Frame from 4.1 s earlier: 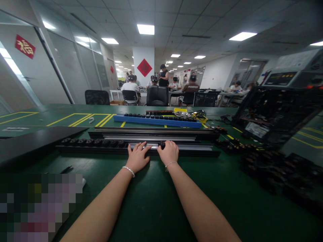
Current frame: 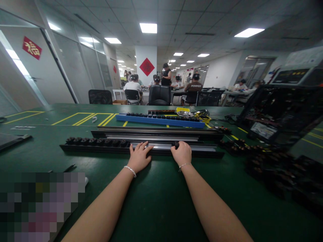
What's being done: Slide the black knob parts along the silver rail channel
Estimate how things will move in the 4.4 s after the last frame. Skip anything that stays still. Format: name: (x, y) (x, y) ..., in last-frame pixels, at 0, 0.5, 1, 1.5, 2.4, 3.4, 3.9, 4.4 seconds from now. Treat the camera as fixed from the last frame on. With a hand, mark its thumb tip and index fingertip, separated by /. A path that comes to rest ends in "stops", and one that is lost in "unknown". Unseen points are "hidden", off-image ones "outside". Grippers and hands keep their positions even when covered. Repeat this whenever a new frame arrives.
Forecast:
black knob part: (177, 145) (181, 145) (183, 145) (185, 146) (190, 146) (195, 146) (197, 146) (199, 146)
right hand: (175, 147)/(176, 146) (179, 146)/(180, 146) (181, 147)/(183, 146) (182, 147)/(184, 147) (188, 147)/(190, 147) (192, 147)/(194, 147) (194, 147)/(196, 145) (197, 148)/(199, 143)

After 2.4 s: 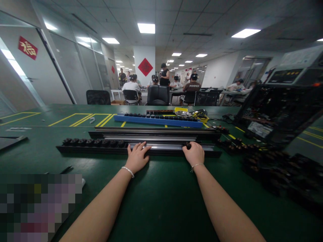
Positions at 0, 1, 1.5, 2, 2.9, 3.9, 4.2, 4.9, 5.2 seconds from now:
black knob part: (188, 145) (193, 145) (195, 145) (197, 145) (199, 145) (200, 145) (201, 144) (204, 146) (204, 146)
right hand: (186, 146)/(188, 147) (190, 146)/(191, 147) (192, 147)/(194, 145) (195, 147)/(197, 143) (198, 147)/(200, 143) (197, 147)/(202, 142) (197, 147)/(202, 143) (201, 147)/(205, 143) (201, 147)/(206, 143)

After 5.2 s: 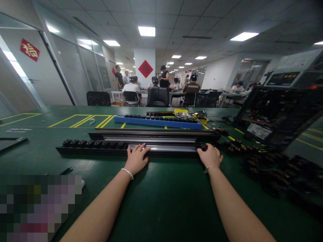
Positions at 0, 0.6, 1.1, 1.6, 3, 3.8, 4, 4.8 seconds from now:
black knob part: (204, 147) (206, 148) (207, 147) (209, 147) (213, 148) (216, 148) (217, 148) (220, 149)
right hand: (201, 149)/(205, 145) (203, 149)/(205, 146) (203, 149)/(207, 145) (204, 148)/(210, 144) (208, 149)/(213, 145) (211, 149)/(214, 145) (211, 149)/(215, 146) (215, 150)/(218, 146)

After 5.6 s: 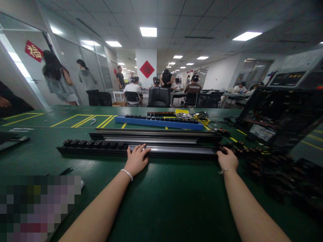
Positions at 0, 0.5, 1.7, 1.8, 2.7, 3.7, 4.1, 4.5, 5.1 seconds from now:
black knob part: (224, 151) (226, 152) (230, 154) (230, 154) (228, 152) hidden hidden hidden hidden
left hand: (146, 158)/(150, 150) (146, 158)/(150, 150) (146, 158)/(150, 150) (146, 158)/(150, 151) (144, 152)/(145, 147) (124, 147)/(119, 143) (123, 146)/(119, 143) (123, 146)/(120, 143) (128, 147)/(123, 143)
right hand: (218, 152)/(222, 148) (220, 152)/(223, 149) (224, 154)/(226, 152) unknown

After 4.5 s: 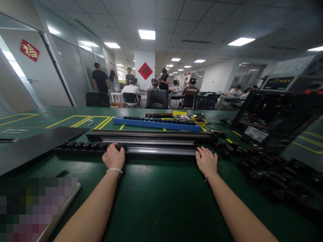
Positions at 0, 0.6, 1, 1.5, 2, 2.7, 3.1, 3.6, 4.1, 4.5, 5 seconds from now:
black knob part: (119, 147) (123, 147) (124, 147) (126, 147) (128, 147) (130, 147) (132, 147) (134, 147) (134, 147) stops
left hand: (121, 147)/(118, 145) (125, 148)/(121, 145) (126, 148)/(122, 145) (129, 148)/(125, 146) (129, 148)/(126, 146) (131, 148)/(128, 146) (133, 148)/(130, 147) (134, 149)/(132, 147) (135, 150)/(132, 147) (136, 150)/(132, 148) (137, 150)/(134, 148)
right hand: (198, 152)/(197, 148) (190, 156)/(189, 155) stops

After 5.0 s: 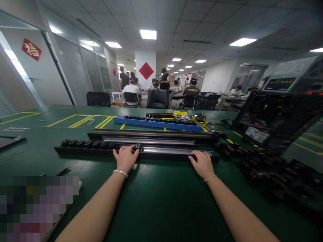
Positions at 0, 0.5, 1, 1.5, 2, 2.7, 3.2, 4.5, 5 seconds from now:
black knob part: (138, 147) (139, 147) (141, 147) (142, 147) (143, 147) (145, 147) (146, 148) (148, 147) (150, 147)
left hand: (138, 149)/(135, 147) (137, 150)/(136, 147) (138, 150)/(138, 147) (138, 150)/(138, 148) (139, 150)/(139, 148) (141, 152)/(141, 148) (141, 152)/(142, 149) (143, 154)/(145, 150) (144, 155)/(147, 151)

